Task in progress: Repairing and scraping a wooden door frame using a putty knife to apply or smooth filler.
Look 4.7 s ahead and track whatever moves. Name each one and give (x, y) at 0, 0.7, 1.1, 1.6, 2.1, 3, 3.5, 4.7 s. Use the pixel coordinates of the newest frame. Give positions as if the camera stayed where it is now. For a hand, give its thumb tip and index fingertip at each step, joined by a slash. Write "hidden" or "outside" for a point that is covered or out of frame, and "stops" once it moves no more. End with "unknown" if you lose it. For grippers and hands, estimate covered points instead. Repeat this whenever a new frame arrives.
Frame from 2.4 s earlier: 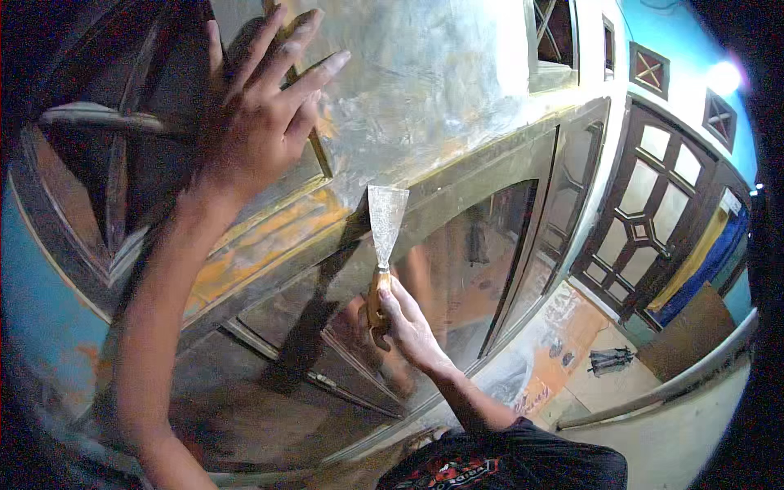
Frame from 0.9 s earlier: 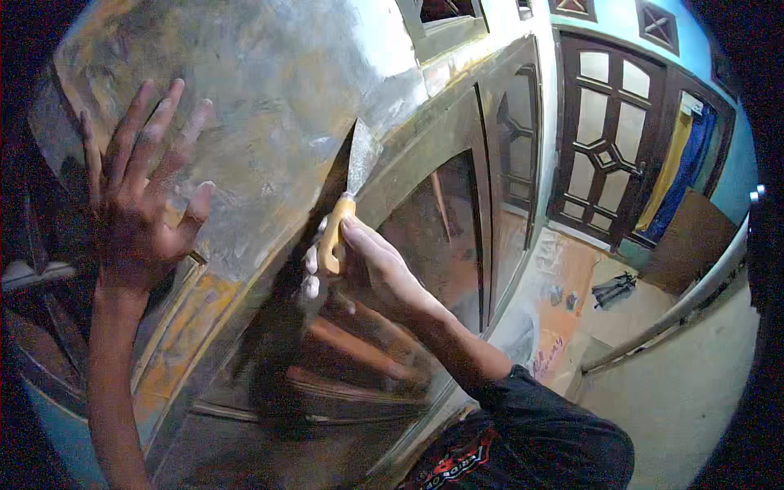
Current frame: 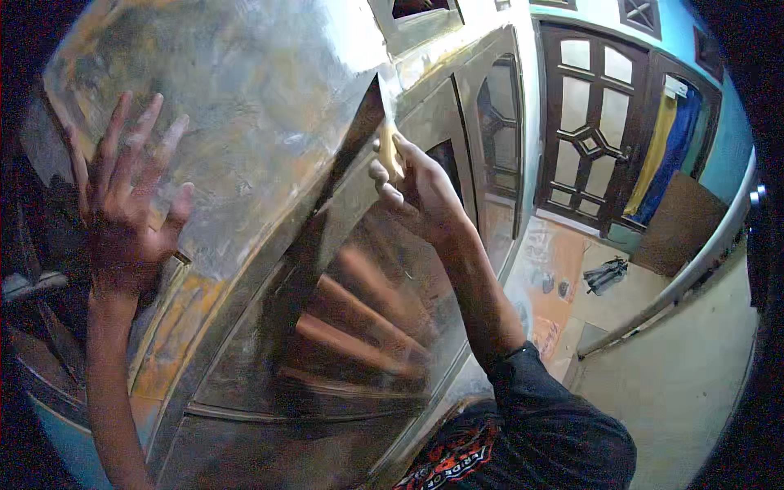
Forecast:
putty knife with yellow handle: (388, 125) (392, 121) (393, 121) (395, 126) (423, 110) (275, 188) (239, 130) (253, 241)
left hand: (173, 180)/(177, 120) (171, 179)/(178, 121) (172, 182)/(179, 123) (183, 176)/(182, 119) (183, 170)/(176, 114) (129, 156)/(97, 92) (132, 161)/(87, 97) (134, 227)/(101, 174)
right hand: (399, 131)/(374, 144) (402, 125)/(381, 139) (401, 127)/(379, 143) (401, 133)/(377, 144) (428, 121)/(409, 136) (294, 214)/(287, 227) (255, 148)/(253, 173) (281, 272)/(288, 286)

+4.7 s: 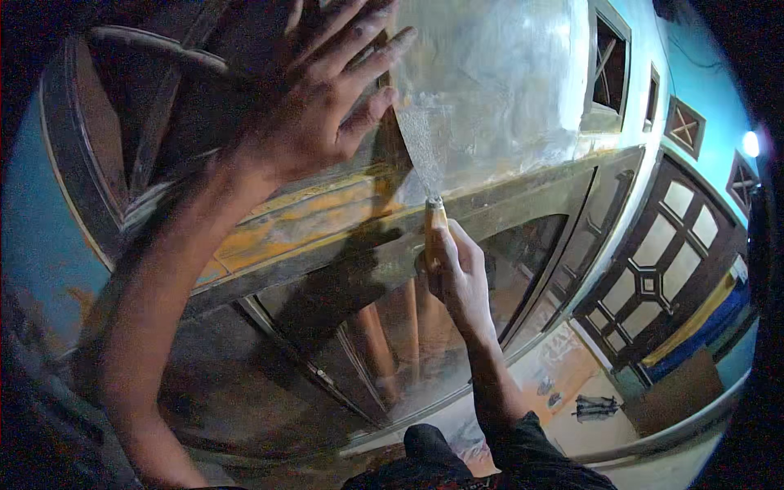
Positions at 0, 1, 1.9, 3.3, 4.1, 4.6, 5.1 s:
putty knife with yellow handle: (432, 194) (447, 231) (458, 201) (469, 222) (463, 199) (454, 220) (471, 184)
left hand: (404, 99)/(427, 37) (427, 150)/(436, 58) (425, 160)/(435, 61) (403, 159)/(443, 57) (412, 164)/(430, 53) stops
right hand: (445, 233)/(432, 249) (458, 250)/(442, 259) (466, 234)/(449, 249) (472, 248)/(456, 247) (463, 229)/(451, 247) (456, 241)/(442, 241) (470, 220)/(453, 236)

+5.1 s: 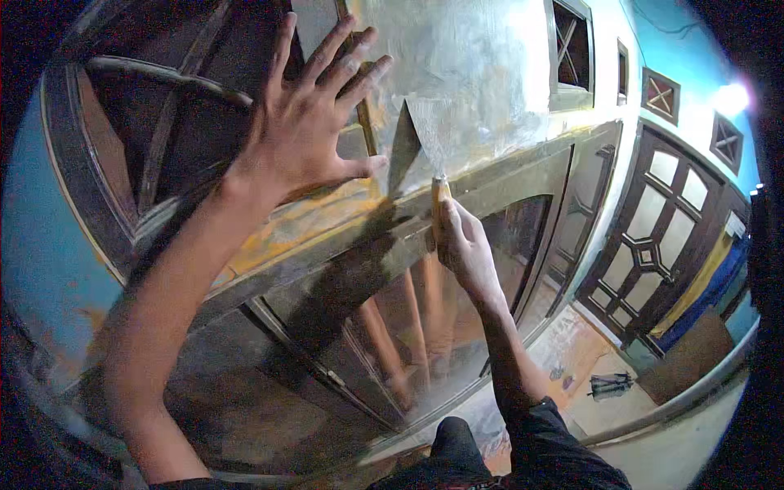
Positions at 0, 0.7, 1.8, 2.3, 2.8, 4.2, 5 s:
putty knife with yellow handle: (439, 175) (441, 190) (450, 205) (449, 187) (459, 225) (440, 163) (428, 230)
left hand: (377, 158)/(385, 62) (384, 155)/(390, 60) (381, 146)/(379, 50) (375, 152)/(375, 55) (378, 152)/(376, 52) (371, 137)/(370, 57) unknown
right hand: (441, 208)/(430, 226) (452, 213)/(440, 232) (464, 217)/(452, 232) (451, 208)/(436, 227) (466, 241)/(453, 250) (453, 179)/(438, 198) (432, 255)/(425, 252)

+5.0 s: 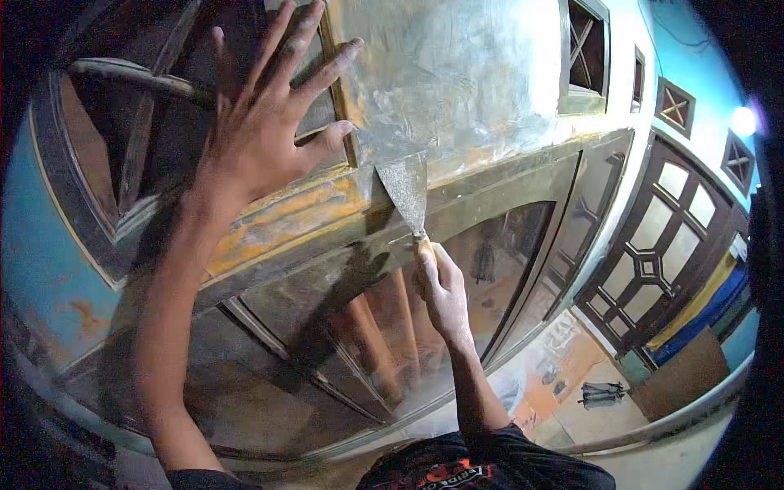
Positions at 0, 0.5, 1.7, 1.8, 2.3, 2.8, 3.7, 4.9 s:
putty knife with yellow handle: (419, 233) (407, 260) (419, 241) (425, 219) (413, 240) (404, 260) (405, 259) (333, 288)
right hand: (421, 260)/(415, 255) (408, 276)/(398, 283) (422, 259)/(415, 261) (422, 248)/(416, 253) (416, 262)/(409, 266) (404, 277)/(397, 279) (404, 283)/(397, 287) (332, 309)/(333, 305)

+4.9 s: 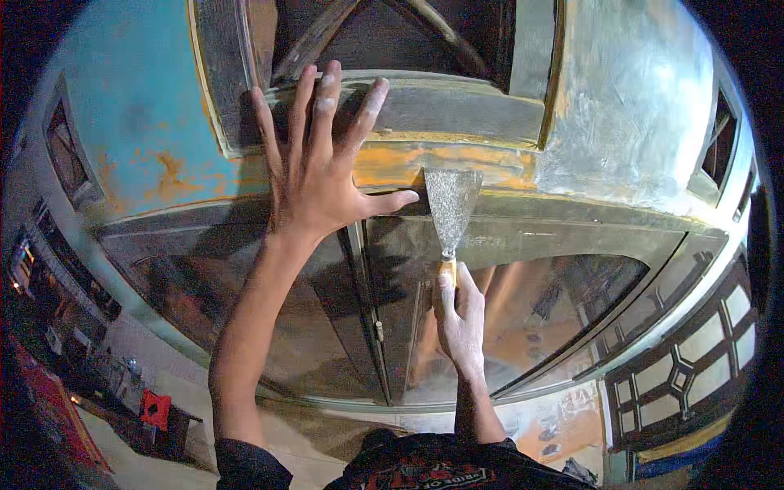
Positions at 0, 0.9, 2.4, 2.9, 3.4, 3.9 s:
putty knife with yellow handle: (448, 252) (445, 257) (434, 253) (447, 234) (466, 252) (491, 240)
left hand: (411, 196)/(386, 85) (401, 201)/(390, 84) (394, 201)/(393, 86) (393, 200)/(390, 85) (401, 203)/(394, 85) (394, 200)/(386, 86)
right hand: (440, 272)/(439, 269) (439, 274)/(437, 269) (425, 273)/(426, 268) (433, 260)/(434, 259) (453, 259)/(449, 255) (486, 258)/(474, 263)

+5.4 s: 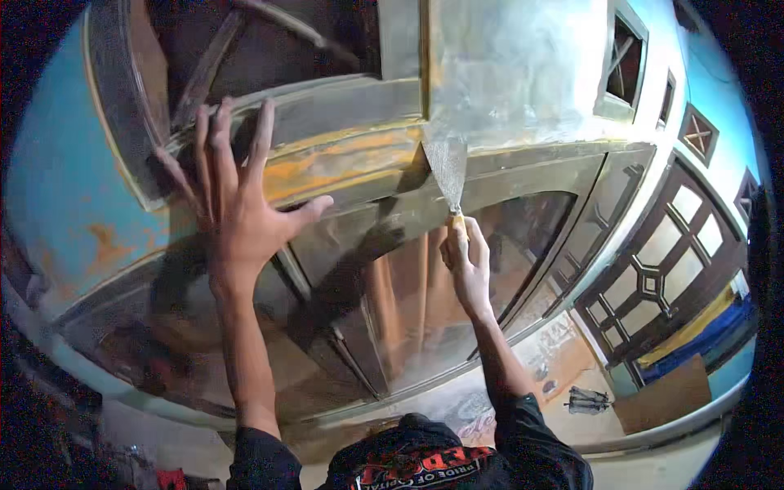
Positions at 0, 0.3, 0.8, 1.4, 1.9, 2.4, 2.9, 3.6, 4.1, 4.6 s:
putty knife with yellow handle: (454, 209) (456, 217) (455, 216) (446, 222) (444, 214) (424, 233) (436, 206) (489, 177) (501, 174) (538, 156)
left hand: (324, 196)/(288, 102) (410, 186)/(444, 86) (396, 169)/(429, 72) (398, 172)/(424, 75) unknown
right hand: (456, 226)/(442, 229) (457, 238)/(445, 228) (455, 235)/(444, 230) (447, 240)/(431, 233) (439, 239)/(426, 242) (417, 251)/(398, 243) (427, 227)/(404, 220) (485, 192)/(459, 191) (500, 181)/(472, 176) (532, 161)/(511, 158)

